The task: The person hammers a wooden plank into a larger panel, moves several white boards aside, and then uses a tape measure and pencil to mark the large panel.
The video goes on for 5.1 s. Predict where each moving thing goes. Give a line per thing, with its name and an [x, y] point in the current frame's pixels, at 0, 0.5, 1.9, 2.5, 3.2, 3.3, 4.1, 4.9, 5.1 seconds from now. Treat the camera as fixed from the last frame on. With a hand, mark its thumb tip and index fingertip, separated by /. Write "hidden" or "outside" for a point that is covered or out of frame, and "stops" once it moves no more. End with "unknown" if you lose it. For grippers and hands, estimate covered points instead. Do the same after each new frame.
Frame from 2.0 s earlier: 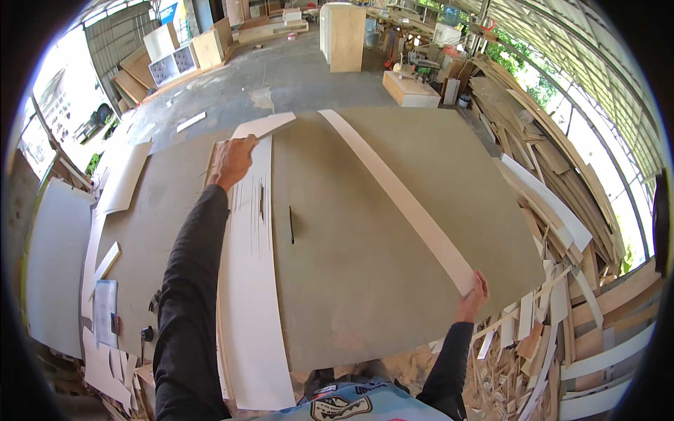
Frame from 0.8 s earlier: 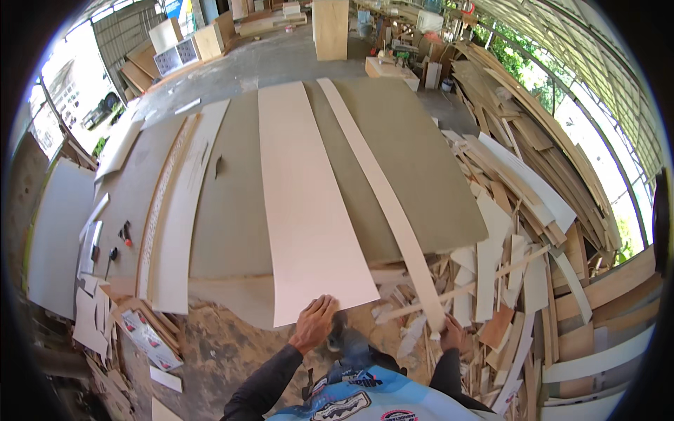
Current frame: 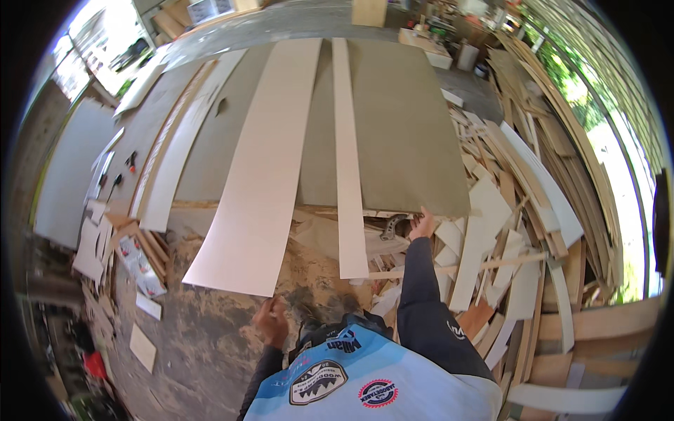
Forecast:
narrow pale laminate strip: [347, 147] [346, 143] outside [202, 420] [146, 399] [135, 393] [60, 318] [50, 280] [48, 275]
left hand: [280, 300]/[280, 297] [353, 269]/[354, 267] outside outside outside [109, 419]/[108, 416] [107, 379]/[108, 377] [97, 369]/[97, 371] [89, 362]/[91, 364]
right hand: [423, 208]/[422, 209] [374, 222]/[365, 227] outside [306, 308]/[280, 296] [201, 335]/[203, 331] [185, 338]/[190, 332] unknown

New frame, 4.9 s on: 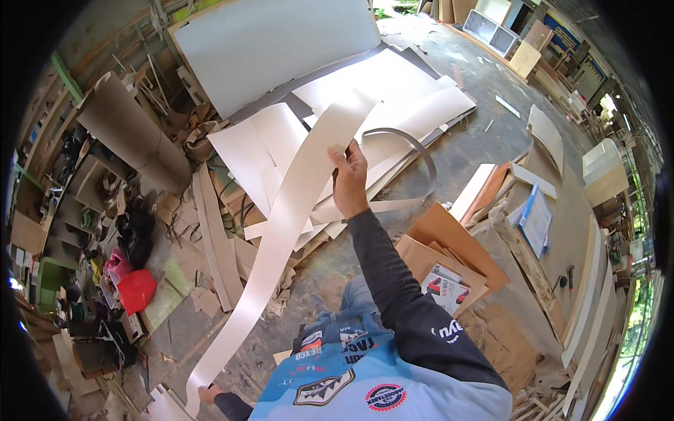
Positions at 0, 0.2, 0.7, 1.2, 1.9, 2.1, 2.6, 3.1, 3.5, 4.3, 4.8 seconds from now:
narrow pale laminate strip: [279, 242] [258, 198] [329, 112] [336, 106] [348, 116] stops
curled laminate strip with dark underside: [431, 179] [431, 179] [431, 179] [431, 179] [431, 179] [431, 179] [411, 177] [394, 150] [368, 103] [416, 72] [410, 91]
left hand: [209, 388]/[203, 388] [197, 377]/[197, 377] [234, 292]/[232, 290] [274, 196]/[270, 196] [323, 190]/[318, 191] [354, 225]/[353, 215] [355, 216]/[350, 218] [301, 181]/[286, 189] [242, 180]/[229, 195] [348, 109]/[339, 114] [364, 112]/[356, 115]
right hand: [333, 149]/[332, 137] [329, 116]/[329, 109] [376, 62]/[374, 59] [381, 78]/[385, 81] [386, 242]/[385, 246] [374, 241]/[374, 246] [400, 227]/[386, 233] [435, 152]/[426, 145] [415, 94]/[414, 93] [438, 56]/[440, 55] [402, 150]/[401, 160]

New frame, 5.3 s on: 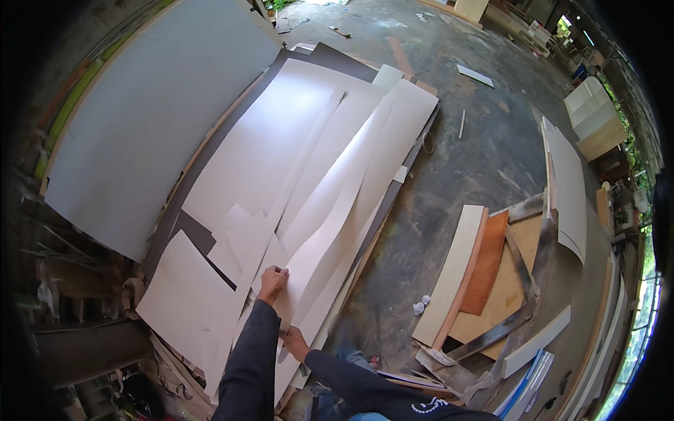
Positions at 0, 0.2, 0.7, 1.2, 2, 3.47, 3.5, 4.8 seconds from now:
wide pale pink laminate sheet: hidden hidden hidden [597, 355] [597, 355] [597, 355] [597, 355] [585, 370]
curled laminate strip with dark underside: [335, 223] [334, 231] [318, 246] [313, 254] hidden hidden hidden hidden
left hand: [284, 268]/[279, 274] [256, 282]/[260, 299] [238, 361]/[235, 359] [234, 360]/[219, 348] [276, 402]/[274, 399] outside outside [567, 408]/[564, 408]
right hand: [274, 330]/[274, 327] [286, 308]/[280, 314] [278, 300]/[276, 304] [381, 377]/[382, 376] outside outside outside outside

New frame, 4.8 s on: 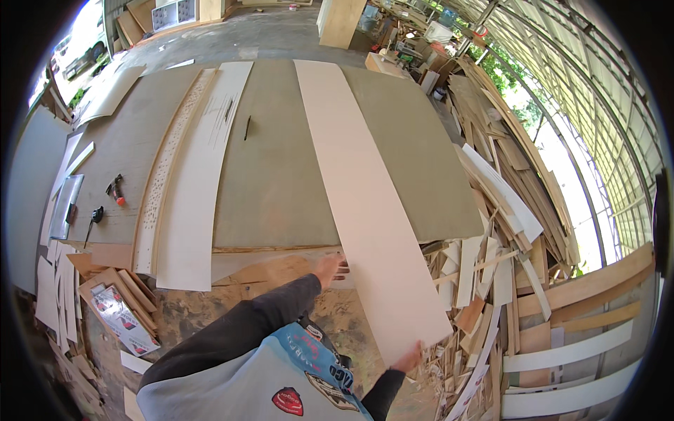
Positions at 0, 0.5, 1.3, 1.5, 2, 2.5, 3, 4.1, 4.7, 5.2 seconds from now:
wide pale pink laminate sheet: [355, 184] [395, 192] [430, 195] [351, 119] stops
white board with dark score marks: [200, 163] [200, 163] [200, 163] [200, 163] [202, 173] [205, 162] [327, 159] [222, 132] stops
long wooden plank with speckled face: [164, 160] [164, 160] [164, 160] [164, 160] [164, 160] [164, 160] [168, 160] [175, 150] [162, 148] [165, 144]
left hand: [347, 257]/[351, 261] [391, 295]/[392, 298] [386, 297]/[388, 300] [312, 280]/[315, 280] [179, 291]/[183, 289] [191, 269]/[195, 267] [165, 260]/[162, 258] [172, 247]/[162, 221] [143, 229]/[140, 211] [150, 228]/[151, 222]
right hand: [418, 345]/[415, 341] [440, 377]/[439, 376] [453, 345]/[456, 343] [433, 322]/[436, 320] [230, 266]/[231, 266] [248, 233]/[253, 223] [361, 232]/[361, 240] [191, 252]/[198, 244] [99, 215]/[110, 216] [129, 196]/[135, 184]

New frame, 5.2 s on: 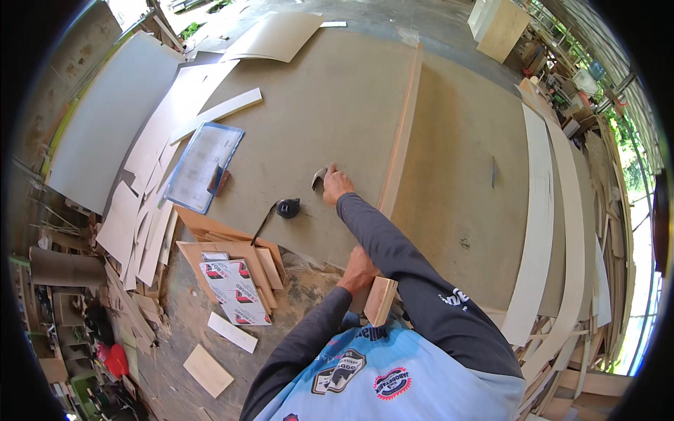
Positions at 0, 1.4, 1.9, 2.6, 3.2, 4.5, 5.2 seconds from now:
long wooden plank with speckled face: [400, 147] [382, 172] [385, 170] [382, 171] [372, 188] [368, 208] [373, 219]
claw hammer with black and orange handle: [323, 179] [385, 243] [402, 253] [393, 251] [398, 221] [400, 212] [414, 196]
left hand: [385, 257]/[381, 246] [374, 259]/[369, 225] [366, 256]/[360, 223] [353, 255]/[350, 222] [319, 294]/[314, 258] [288, 343]/[285, 309] [285, 380]/[282, 351]
right hand: [325, 188]/[333, 175] [396, 244]/[385, 249] [402, 245]/[392, 249] [388, 243]/[378, 248] [398, 214]/[389, 215] [405, 208]/[397, 210] [422, 192]/[411, 195]

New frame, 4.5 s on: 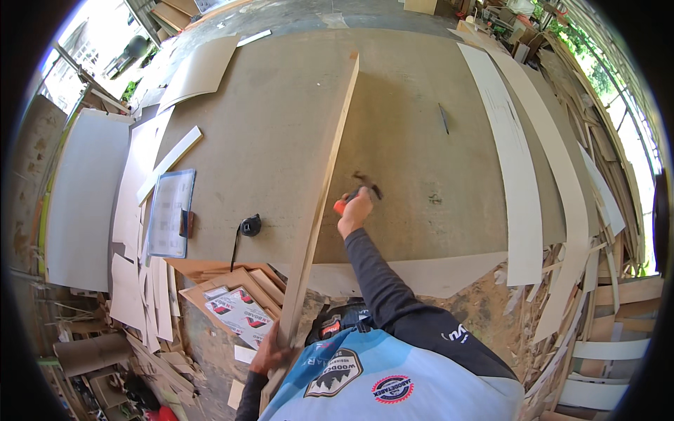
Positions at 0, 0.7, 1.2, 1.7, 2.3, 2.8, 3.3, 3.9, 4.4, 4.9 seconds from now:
long wooden plank with speckled face: [320, 200] [327, 209] [322, 205] [319, 204] [314, 202] [310, 196] [334, 184] [322, 179] [367, 146] [368, 144]
claw hammer with black and orange handle: [359, 192] [368, 171] [354, 157] [355, 146] [342, 151] [356, 171] [346, 211] [347, 202] [468, 219] [468, 240]
left hand: [291, 351]/[279, 320] [301, 387]/[290, 360] [299, 387]/[292, 363] [300, 386]/[289, 363] [297, 384]/[287, 361] [293, 366]/[285, 336] [322, 330]/[311, 298] [311, 318]/[298, 288] [386, 258]/[372, 226] [396, 273]/[385, 240]
right hand: [362, 186]/[355, 191] [375, 165]/[365, 172] [361, 157]/[353, 165] [360, 144]/[352, 152] [352, 148]/[343, 155] [358, 165]/[352, 173] [357, 209]/[349, 220] [350, 198]/[344, 209] [469, 218]/[462, 224] [472, 239]/[463, 244]

